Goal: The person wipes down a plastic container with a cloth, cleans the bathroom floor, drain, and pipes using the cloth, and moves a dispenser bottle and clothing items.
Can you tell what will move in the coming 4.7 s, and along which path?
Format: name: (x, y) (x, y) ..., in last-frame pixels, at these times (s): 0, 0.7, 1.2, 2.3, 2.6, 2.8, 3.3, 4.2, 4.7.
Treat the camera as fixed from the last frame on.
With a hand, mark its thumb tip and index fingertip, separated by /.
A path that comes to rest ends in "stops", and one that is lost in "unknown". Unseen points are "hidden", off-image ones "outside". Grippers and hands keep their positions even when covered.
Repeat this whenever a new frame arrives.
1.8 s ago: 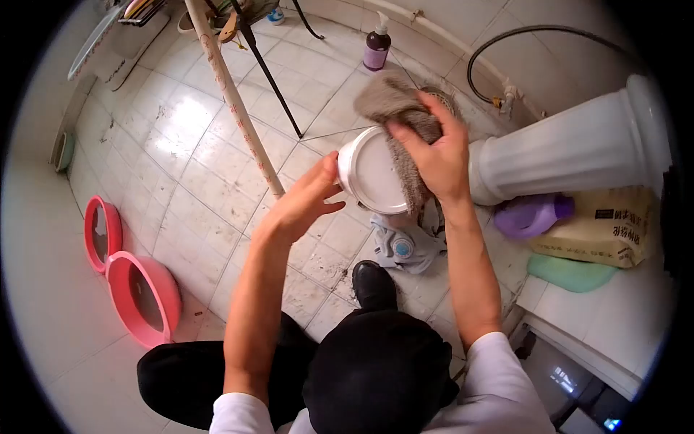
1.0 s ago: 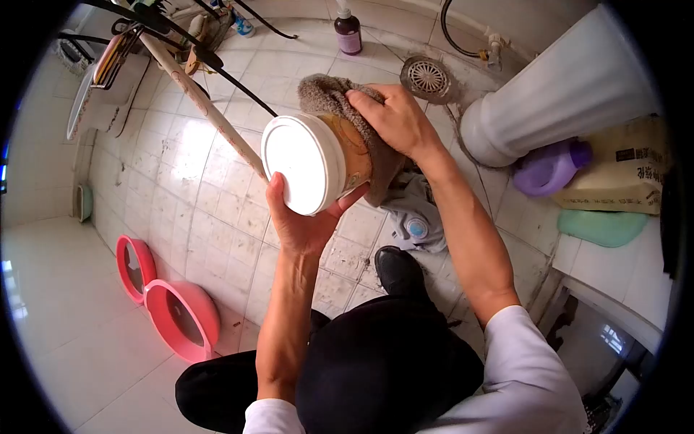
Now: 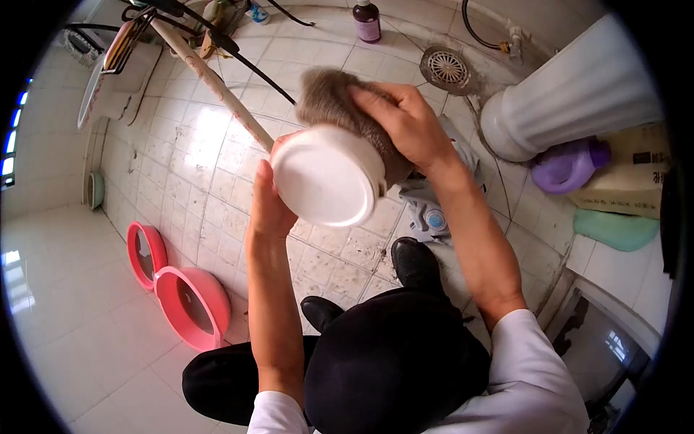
white plastic tub with lid: (331, 171) (337, 175) (298, 149) (284, 124) (333, 145) (343, 161) (325, 138) (337, 145) (377, 176)
brown cleaning cloth: (347, 111) (344, 104) (342, 90) (363, 81) (350, 71) (344, 91) (312, 77) (369, 88) (349, 120)
left hand: (262, 160)/(302, 135) (298, 187)/(313, 138) (248, 174)/(270, 134) (224, 165)/(258, 113) (309, 173)/(292, 115) (332, 193)/(308, 113) (276, 141)/(318, 118) (302, 156)/(309, 133) (347, 175)/(350, 139)
right hand: (351, 93)/(341, 104) (360, 106)/(355, 92) (363, 95)/(353, 82) (370, 99)/(368, 65) (361, 72)/(346, 65) (354, 85)/(339, 81) (341, 83)/(332, 72) (371, 74)/(351, 81) (351, 108)/(340, 116)

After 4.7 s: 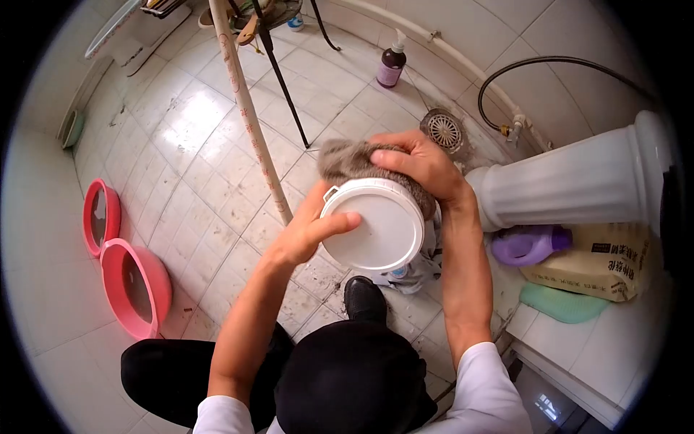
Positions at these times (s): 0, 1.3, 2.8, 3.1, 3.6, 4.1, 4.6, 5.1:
white plastic tub with lid: (373, 221) (328, 189) (331, 173) (334, 175) (308, 188) (313, 171) (309, 167) (324, 170)
brown cleaning cloth: (367, 165) (419, 179) (397, 163) (401, 161) (386, 178) (400, 155) (378, 140) (390, 178)
left hand: (353, 215)/(354, 178) (247, 188)/(298, 152) (287, 165)/(291, 159) (276, 149)/(310, 153) (241, 165)/(280, 148) (253, 162)/(296, 145) (258, 170)/(282, 151) (257, 161)/(292, 141)
right hand: (374, 156)/(359, 158) (452, 152)/(419, 133) (415, 146)/(387, 136) (411, 157)/(397, 143) (402, 152)/(375, 142) (416, 139)/(397, 115) (379, 154)/(377, 132) (400, 154)/(375, 146)

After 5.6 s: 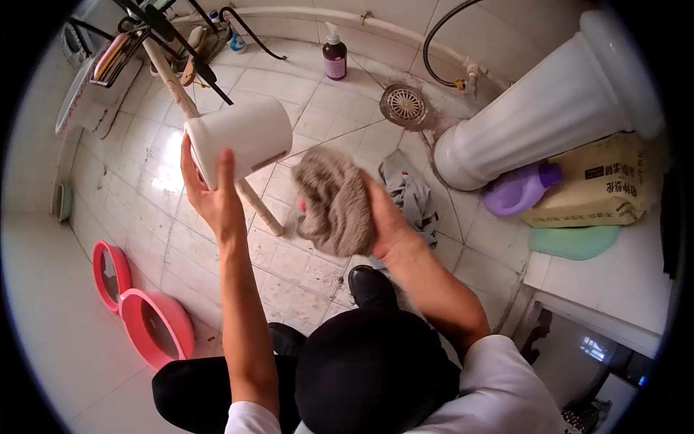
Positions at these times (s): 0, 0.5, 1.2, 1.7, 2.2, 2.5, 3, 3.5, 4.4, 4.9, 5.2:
white plastic tub with lid: (240, 140) (262, 142) (272, 162) (283, 155) (280, 155) (294, 172) (274, 182) (289, 119) (317, 96) (287, 149) (310, 140)
brown cleaning cloth: (334, 202) (341, 106) (321, 160) (370, 130) (341, 144) (400, 99) (331, 107) (331, 158) (331, 158) (341, 145) (359, 91)
left hand: (227, 147)/(187, 136) (252, 151)/(217, 133) (265, 165)/(227, 151) (283, 167)/(237, 139) (277, 158)/(234, 136) (294, 177)/(256, 154) (281, 188)/(238, 162) (285, 115)/(240, 94) (313, 102)/(284, 70) (289, 157)/(272, 125) (314, 150)/(297, 113)
right hand: (353, 161)/(308, 170) (382, 7)/(366, 20) (323, 175)/(308, 168) (369, 111)/(389, 94) (360, 138)/(364, 121) (415, 102)/(445, 106) (345, 122)/(334, 110) (354, 179)/(353, 144) (395, 185)/(411, 149) (365, 159)/(358, 139) (386, 107)/(393, 95)

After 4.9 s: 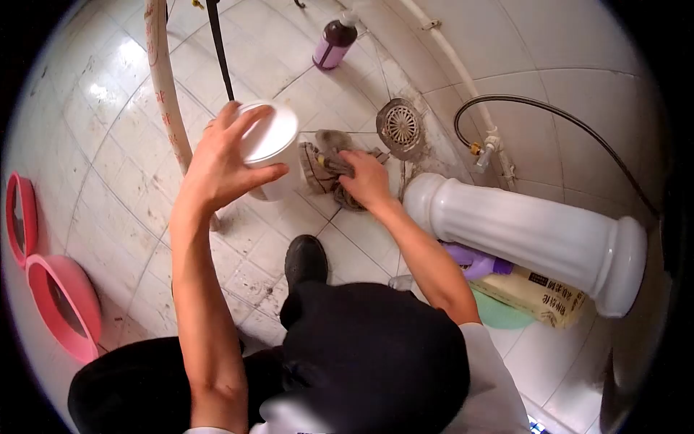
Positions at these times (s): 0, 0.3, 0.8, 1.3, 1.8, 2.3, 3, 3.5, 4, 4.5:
white plastic tub with lid: (269, 146) (305, 149) (385, 99) (371, 116) (294, 65) stops
brown cleaning cloth: (338, 169) (409, 137) (464, 133) (408, 131) (443, 121) (470, 45) (467, 92) (450, 121) (514, 129) (494, 115)
left hand: (275, 171)/(268, 111) (315, 178)/(312, 113) (388, 120)/(402, 76) (369, 144)/(392, 90) (305, 89)/(301, 39) (412, 115)/(420, 84) (374, 103)/(381, 78) (419, 95)/(427, 84) (468, 126)/(473, 124) (476, 82)/(504, 85)
right hand: (342, 177)/(345, 151) (403, 144)/(415, 131) (454, 145)/(463, 140) (407, 127)/(402, 123) (415, 136)/(422, 123) (449, 59)/(459, 33) (462, 77)/(470, 74) (417, 112)/(433, 96) (506, 115)/(517, 133) (486, 127)/(495, 114)

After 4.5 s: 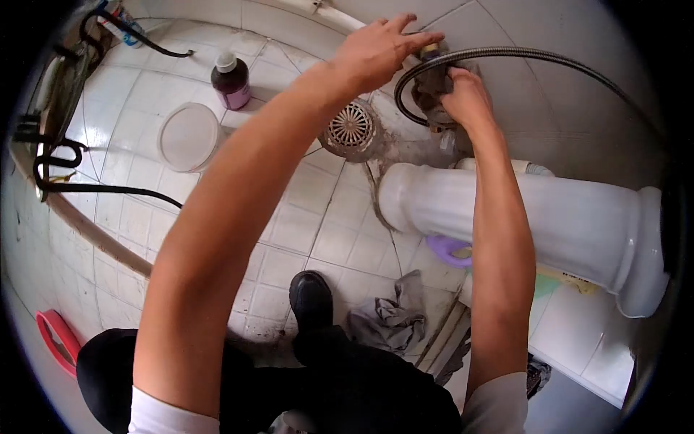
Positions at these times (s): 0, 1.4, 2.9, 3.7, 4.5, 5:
brown cleaning cloth: (437, 85) (413, 74) (411, 72) (436, 83) (426, 89) (390, 61)
left hand: (399, 50)/(439, 36) (363, 25)/(374, 18) (377, 26)/(382, 24) (383, 28)/(394, 19) (375, 46)/(390, 39) (364, 43)/(382, 27)
right hand: (442, 91)/(448, 71) (465, 92)/(466, 92) (440, 72)/(440, 70) (482, 72)/(494, 90) (462, 108)/(481, 105) (420, 77)/(414, 50)

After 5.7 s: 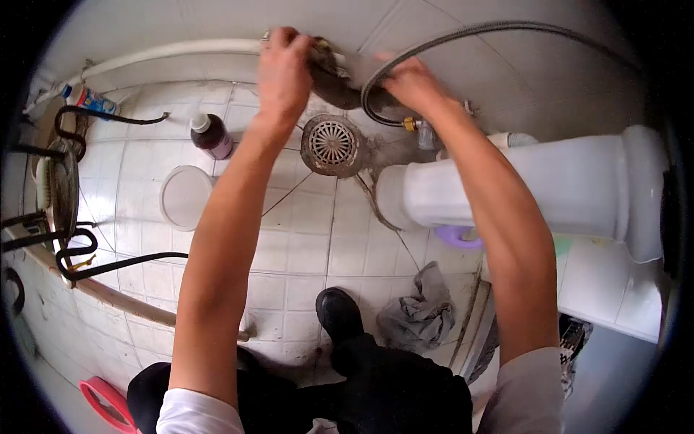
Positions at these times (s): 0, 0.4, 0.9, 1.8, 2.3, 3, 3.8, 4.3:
brown cleaning cloth: (338, 81) (342, 65) (342, 59) (299, 78) (281, 53) (276, 68) (272, 79) (362, 97)
left hand: (302, 60)/(312, 41) (334, 77)/(343, 43) (333, 69)/(346, 48) (292, 108)/(272, 77) (283, 88)/(258, 67) (284, 97)/(259, 74) (266, 91)/(256, 75) (350, 104)/(351, 92)
right hand: (384, 80)/(373, 60) (359, 80)/(354, 42) (334, 89)/(327, 73) (331, 40)/(325, 37) (292, 35)/(300, 30) (287, 51)/(292, 39) (265, 54)/(270, 31) (360, 70)/(363, 66)

